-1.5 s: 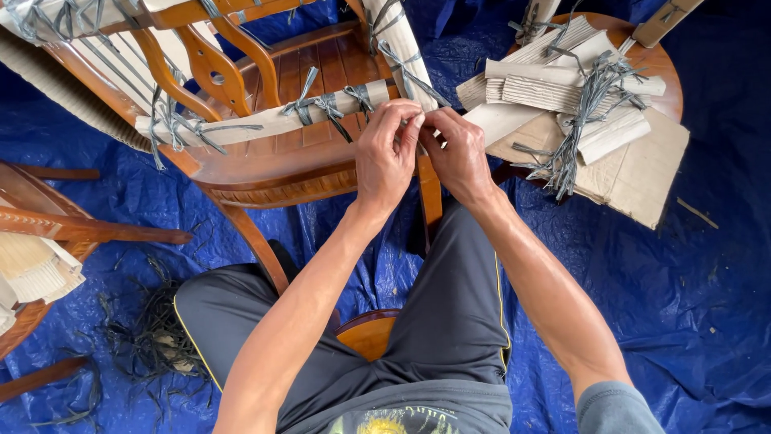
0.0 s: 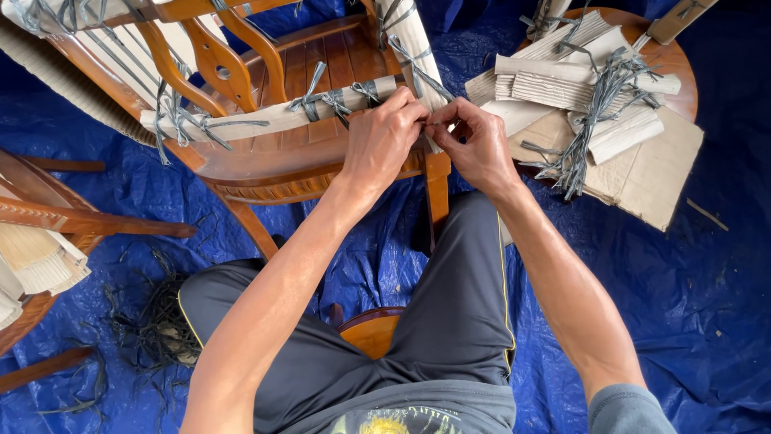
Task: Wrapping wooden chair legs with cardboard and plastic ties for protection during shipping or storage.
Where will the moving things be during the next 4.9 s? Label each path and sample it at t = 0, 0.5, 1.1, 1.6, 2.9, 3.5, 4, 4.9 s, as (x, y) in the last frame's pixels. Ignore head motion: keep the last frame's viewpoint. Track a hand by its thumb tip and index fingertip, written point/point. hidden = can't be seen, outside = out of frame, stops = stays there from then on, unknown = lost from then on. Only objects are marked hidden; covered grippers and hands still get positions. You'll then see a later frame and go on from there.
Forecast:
short grey plastic tie: (426, 123) (435, 124) (439, 128) (445, 120) (397, 119) stops
bundle of grey plastic ties: (590, 121) (590, 121) (590, 121) (590, 121) (480, 163) (268, 317) (251, 316) (266, 313)
left hand: (419, 122)/(423, 116) (423, 120)/(415, 118) (416, 108)/(414, 110) (421, 111)/(421, 97) (334, 271)/(328, 252) (291, 296)/(295, 282) (279, 297)/(282, 295) (284, 302)/(283, 276)
right hand: (430, 128)/(437, 123) (430, 118)/(436, 106) (427, 122)/(439, 120) (439, 124)/(449, 124) (470, 196)/(480, 179) (333, 314)/(329, 311) (319, 330)/(315, 318) (333, 324)/(327, 314)

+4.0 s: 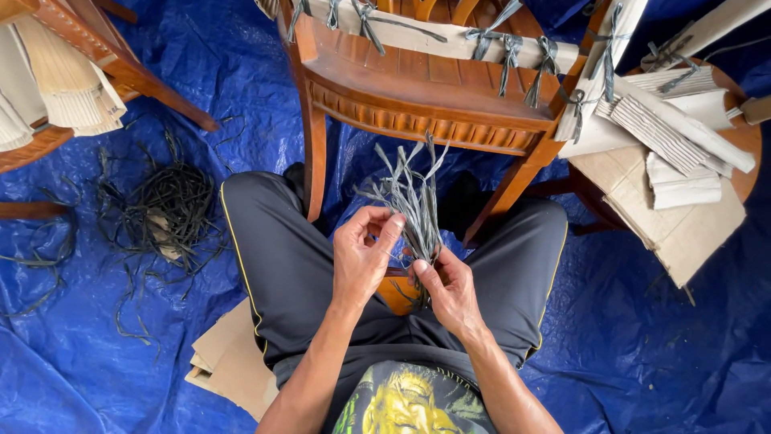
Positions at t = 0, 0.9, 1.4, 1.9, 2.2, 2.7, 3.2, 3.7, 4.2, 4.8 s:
bundle of grey plastic ties: (418, 219) (427, 222) (421, 223) (406, 230) (516, 219) (721, 160) (643, 100) (653, 89) stops
long grey plastic tie: hidden hidden (396, 179) (330, 168) (299, 178) (328, 205) (358, 192) (374, 196) (369, 194) (369, 204)
folded cardboard strip: (683, 123) (683, 123) (683, 123) (683, 123) (683, 123) (683, 123) (683, 123) (683, 123) (635, 52) outside
left hand: (401, 220)/(398, 221) (407, 225)/(404, 204) (396, 218)/(405, 214) (339, 185)/(350, 181) (266, 164)/(275, 158) (328, 206)/(334, 203) (361, 200)/(366, 199) (378, 202)/(383, 205) (375, 203)/(379, 206) (374, 213)/(381, 215)
right hand: (416, 263)/(408, 253) (422, 263)/(414, 254) (424, 262)/(414, 260) (413, 271)/(408, 272) (507, 232)/(494, 236) (727, 158)/(708, 155) (625, 106)/(626, 103) (514, 59)/(528, 43) (523, 42)/(524, 38) outside

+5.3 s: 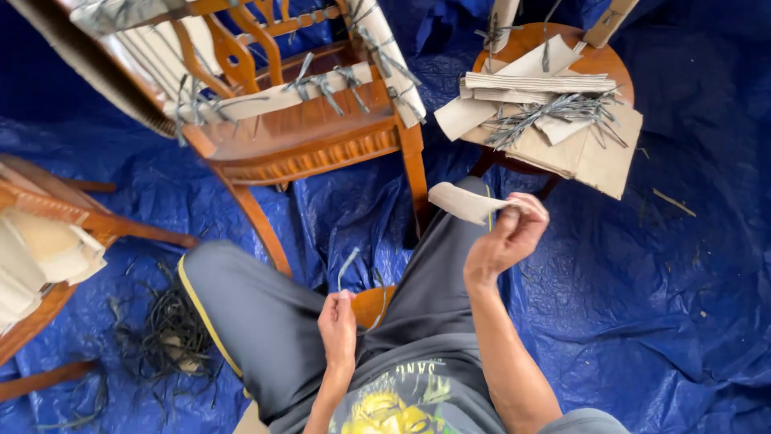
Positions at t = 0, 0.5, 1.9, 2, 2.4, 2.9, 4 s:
long grey plastic tie: (342, 285) (321, 268) (322, 229) (305, 229) (321, 251) (403, 196) (505, 175)
folded cardboard strip: (476, 204) (308, 307) (479, 189) (478, 196) (475, 212) (439, 197) (723, 202)
wooden chair with round seat: (371, 307) (371, 307) (371, 307) (371, 307) (371, 307) (371, 307) (443, 367)
left hand: (343, 293)/(353, 299) (346, 298)/(343, 291) (334, 227)/(340, 227) (309, 224)/(315, 225) (319, 235)/(322, 239) (419, 218)/(407, 201) (490, 193)/(487, 189)
right hand: (521, 210)/(520, 210) (354, 294)/(358, 293) (472, 202)/(463, 197) (480, 205)/(460, 203) (482, 222)/(463, 216) (429, 225)/(426, 219) outside

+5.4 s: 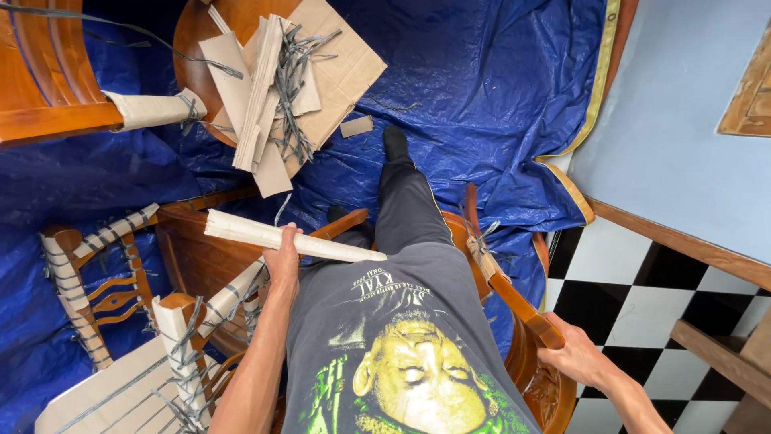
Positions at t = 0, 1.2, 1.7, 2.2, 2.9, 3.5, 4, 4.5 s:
long grey plastic tie: (283, 211) (264, 240) (270, 254) (264, 289) (291, 409) outside (264, 384) (302, 343)
folded cardboard strip: (293, 241) (289, 266) (296, 269) (294, 301) (323, 417) outside (279, 414) (309, 364)
wooden chair with round seat: (470, 259) (487, 202) (493, 193) (494, 169) (496, 134) (487, 159) stops
left hand: (293, 226)/(293, 228) (279, 253)/(290, 257) (286, 260)/(295, 261) (285, 293)/(290, 290) (314, 398)/(315, 399) outside (286, 401)/(279, 404) (328, 340)/(327, 341)
right hand: (543, 355)/(535, 324) (605, 232)/(597, 203) (687, 126)/(676, 106) unknown

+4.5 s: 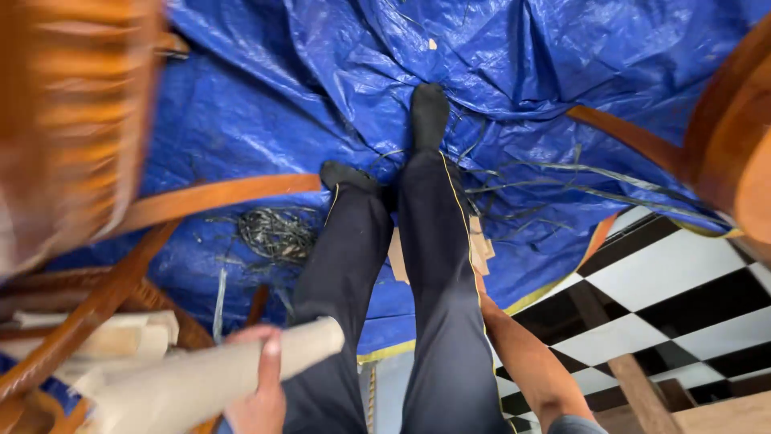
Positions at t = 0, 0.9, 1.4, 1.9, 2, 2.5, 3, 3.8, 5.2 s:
long grey plastic tie: (219, 307) (276, 306) (275, 335) (269, 329) (269, 319) (283, 297) (291, 277) hidden hidden
folded cardboard strip: (211, 377) (320, 351) (320, 369) (290, 369) (285, 362) (292, 345) (302, 330) (433, 151) (414, 160)
stack of flat cardboard sheets: (443, 251) (467, 242) (450, 270) (452, 264) (450, 255) (456, 269) (482, 298) (519, 159) (494, 154)
left hand: (278, 340)/(274, 335) (325, 343)/(319, 338) (325, 362)/(319, 361) (320, 359)/(312, 356) (321, 353)/(314, 350) (331, 332)/(323, 327) (333, 312)/(325, 308) (451, 162)/(420, 143) (424, 145)/(413, 160)
right hand: (461, 270)/(470, 262) (481, 273)/(491, 257) (484, 292)/(490, 270) (493, 310)/(496, 284) (493, 309)/(496, 282) (463, 299)/(463, 273) (471, 314)/(482, 276) (514, 189)/(527, 164) (512, 179)/(523, 171)

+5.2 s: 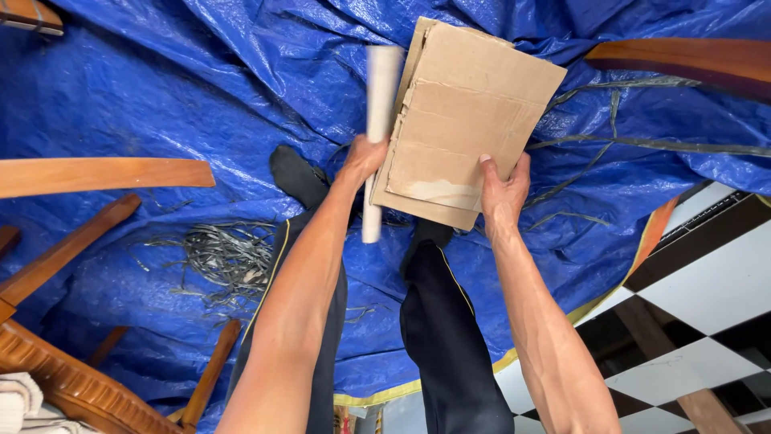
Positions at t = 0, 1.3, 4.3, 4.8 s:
folded cardboard strip: (378, 139) (286, 230) hidden hidden
stack of flat cardboard sheets: (464, 124) (394, 177) hidden hidden
left hand: (384, 121)/(380, 138) (307, 253)/(304, 235) (480, 137)/(470, 129) (400, 126)/(392, 120)
right hand: (485, 156)/(504, 144) (343, 272)/(332, 228) unknown

